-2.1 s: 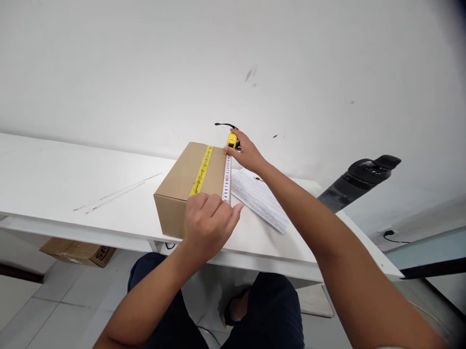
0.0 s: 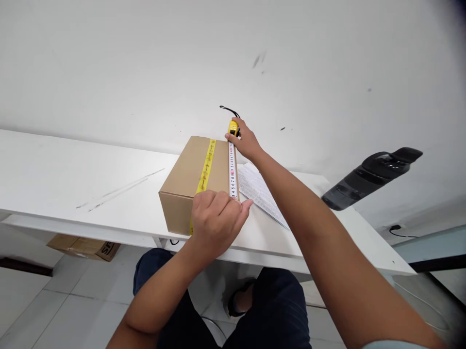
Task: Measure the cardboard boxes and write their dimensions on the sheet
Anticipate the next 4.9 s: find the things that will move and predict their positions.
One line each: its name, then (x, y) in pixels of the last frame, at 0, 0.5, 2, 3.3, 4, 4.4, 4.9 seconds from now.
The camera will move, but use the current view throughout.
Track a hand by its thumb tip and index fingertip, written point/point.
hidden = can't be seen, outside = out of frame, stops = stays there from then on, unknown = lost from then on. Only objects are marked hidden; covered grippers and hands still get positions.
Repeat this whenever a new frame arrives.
cardboard box with yellow tape: (197, 181) (198, 180) (163, 194) (167, 191) (173, 189) (174, 188) (183, 182)
yellow tape measure: (234, 128) (279, 124) (227, 171) (240, 167) (224, 167) (223, 198) (223, 198)
left hand: (246, 199)/(237, 214) (241, 213)/(242, 187) (123, 197)/(78, 176) (140, 192)/(125, 171) (146, 189)/(132, 169) (137, 187)/(145, 175) (140, 186)/(147, 176)
right hand: (225, 135)/(229, 118) (262, 130)/(279, 115) (214, 178)/(218, 168) (233, 175)/(231, 168) (220, 179)/(218, 151) (269, 187)/(267, 171) (274, 184)/(266, 175)

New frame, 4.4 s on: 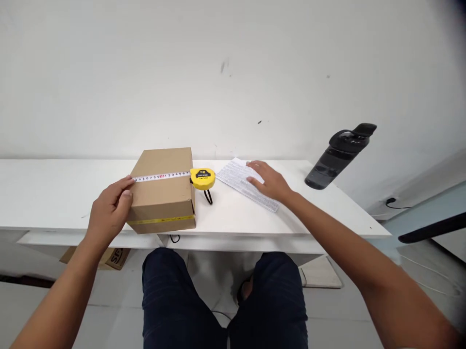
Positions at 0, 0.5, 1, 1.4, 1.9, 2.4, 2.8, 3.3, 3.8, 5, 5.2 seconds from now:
red and black pen: (264, 170) (264, 170) (264, 170) (263, 167) (277, 174) (299, 197) (289, 200) (287, 202) (289, 202) (293, 201) (293, 202)
handwritten paper sheet: (247, 183) (247, 183) (247, 183) (247, 183) (250, 190) (245, 200) stops
left hand: (129, 191)/(136, 181) (131, 189)/(137, 181) (200, 260)/(211, 248) (276, 264)/(265, 233) (268, 228)/(258, 215) (253, 231)/(251, 220) (254, 235)/(255, 220) (253, 236)/(254, 223) stops
right hand: (248, 177)/(246, 164) (255, 175)/(248, 168) (230, 191)/(222, 182) (269, 172)/(266, 168) (275, 177)/(276, 178) (284, 183)/(274, 194) (266, 195)/(276, 209) (268, 199)/(281, 212) (270, 199)/(282, 210) (274, 200)/(283, 211) (275, 200)/(283, 211)

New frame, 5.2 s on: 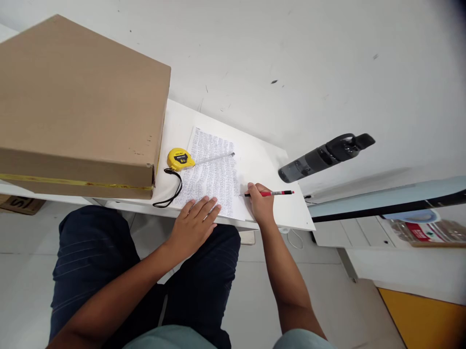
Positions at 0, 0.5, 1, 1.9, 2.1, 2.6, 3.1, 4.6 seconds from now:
yellow tape measure: (179, 159) hidden hidden (230, 117) (194, 134) (189, 153) (177, 154) (194, 153)
red and black pen: (269, 193) (242, 189) hidden hidden (251, 199) stops
left hand: (215, 220)/(220, 207) (217, 245)/(223, 229) (41, 295)/(19, 291) unknown
right hand: (249, 183)/(252, 197) (241, 183)/(237, 177) (170, 177)/(163, 166) unknown

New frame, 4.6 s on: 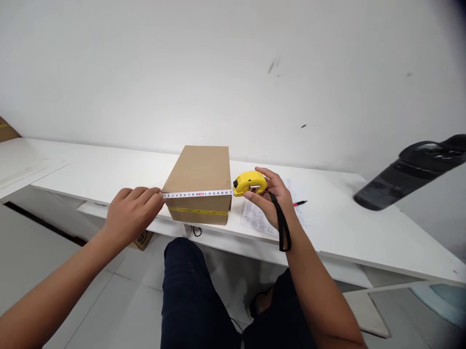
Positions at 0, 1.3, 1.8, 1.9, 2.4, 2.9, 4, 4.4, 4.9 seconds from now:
yellow tape measure: (250, 183) (242, 160) (240, 158) (241, 158) (261, 162) (279, 162) (282, 161) (290, 256) (247, 220)
left hand: (161, 198)/(160, 201) (160, 198)/(150, 160) (173, 201)/(176, 184) (178, 198)/(177, 184) (178, 192)/(178, 185) (178, 191)/(177, 183) (168, 194)/(172, 189) (179, 175)/(178, 152) (190, 155)/(178, 163)
right hand: (244, 193)/(253, 169) (234, 156)/(238, 154) (230, 153)/(237, 153) (232, 154)/(237, 155) (252, 161)/(259, 163) (271, 158)/(273, 162) (279, 160)/(281, 158) (309, 252)/(289, 252) (260, 217)/(245, 217)

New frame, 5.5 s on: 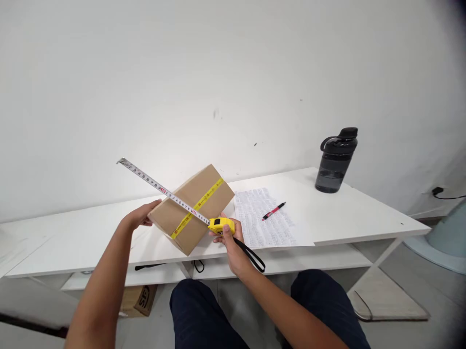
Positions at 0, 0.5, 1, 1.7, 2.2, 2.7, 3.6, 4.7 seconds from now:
cardboard box with yellow tape: (192, 208) (194, 215) (193, 218) (203, 209) (204, 205) (202, 204) (203, 199) (203, 199)
yellow tape measure: (221, 226) (241, 185) (248, 178) (259, 172) (258, 167) (230, 178) (280, 185) (273, 219)
red and black pen: (274, 211) (274, 211) (274, 211) (274, 211) (274, 211) (274, 211) (274, 211) (341, 204)
left hand: (165, 205)/(163, 211) (168, 232)/(176, 234) (174, 235)/(162, 212) (199, 233)/(181, 209) (205, 229)/(184, 208) (206, 229)/(185, 208) (243, 271)/(198, 240) (272, 217)/(274, 217)
right hand: (226, 222)/(224, 218) (231, 184)/(239, 183) (243, 177)/(248, 176) (256, 171)/(259, 169) (256, 164)/(257, 162) (222, 180)/(230, 174) (287, 182)/(281, 184) (307, 193)/(305, 207)

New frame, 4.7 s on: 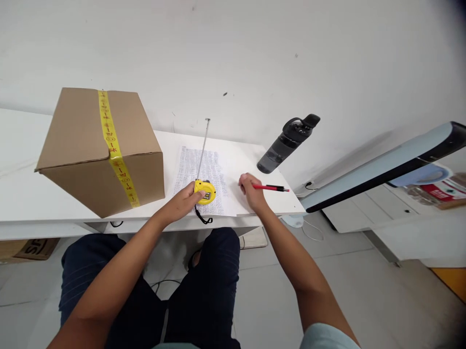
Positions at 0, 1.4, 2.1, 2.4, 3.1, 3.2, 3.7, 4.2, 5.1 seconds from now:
cardboard box with yellow tape: (102, 147) (102, 147) (102, 147) (102, 147) (102, 147) (102, 147) (102, 147) (102, 147) (109, 165)
yellow tape measure: (205, 192) (209, 197) (209, 197) (209, 197) (208, 198) (207, 198) (205, 229) (165, 208) (172, 140)
red and black pen: (265, 187) (248, 191) (249, 192) (249, 191) (248, 191) (246, 190) (221, 192) (171, 230) (171, 230)
left hand: (205, 191)/(206, 190) (210, 198)/(198, 202) (209, 198)/(197, 202) (209, 198)/(197, 202) (209, 199)/(196, 202) (208, 201)/(197, 203) (206, 237)/(202, 227) (156, 241)/(144, 190) (60, 191)/(41, 163)
right hand: (245, 172)/(238, 184) (224, 189)/(231, 199) (226, 189)/(233, 199) (225, 189)/(234, 200) (226, 189)/(236, 200) (226, 188)/(237, 199) (227, 187)/(224, 180) (172, 218)/(164, 192) (175, 146)/(170, 117)

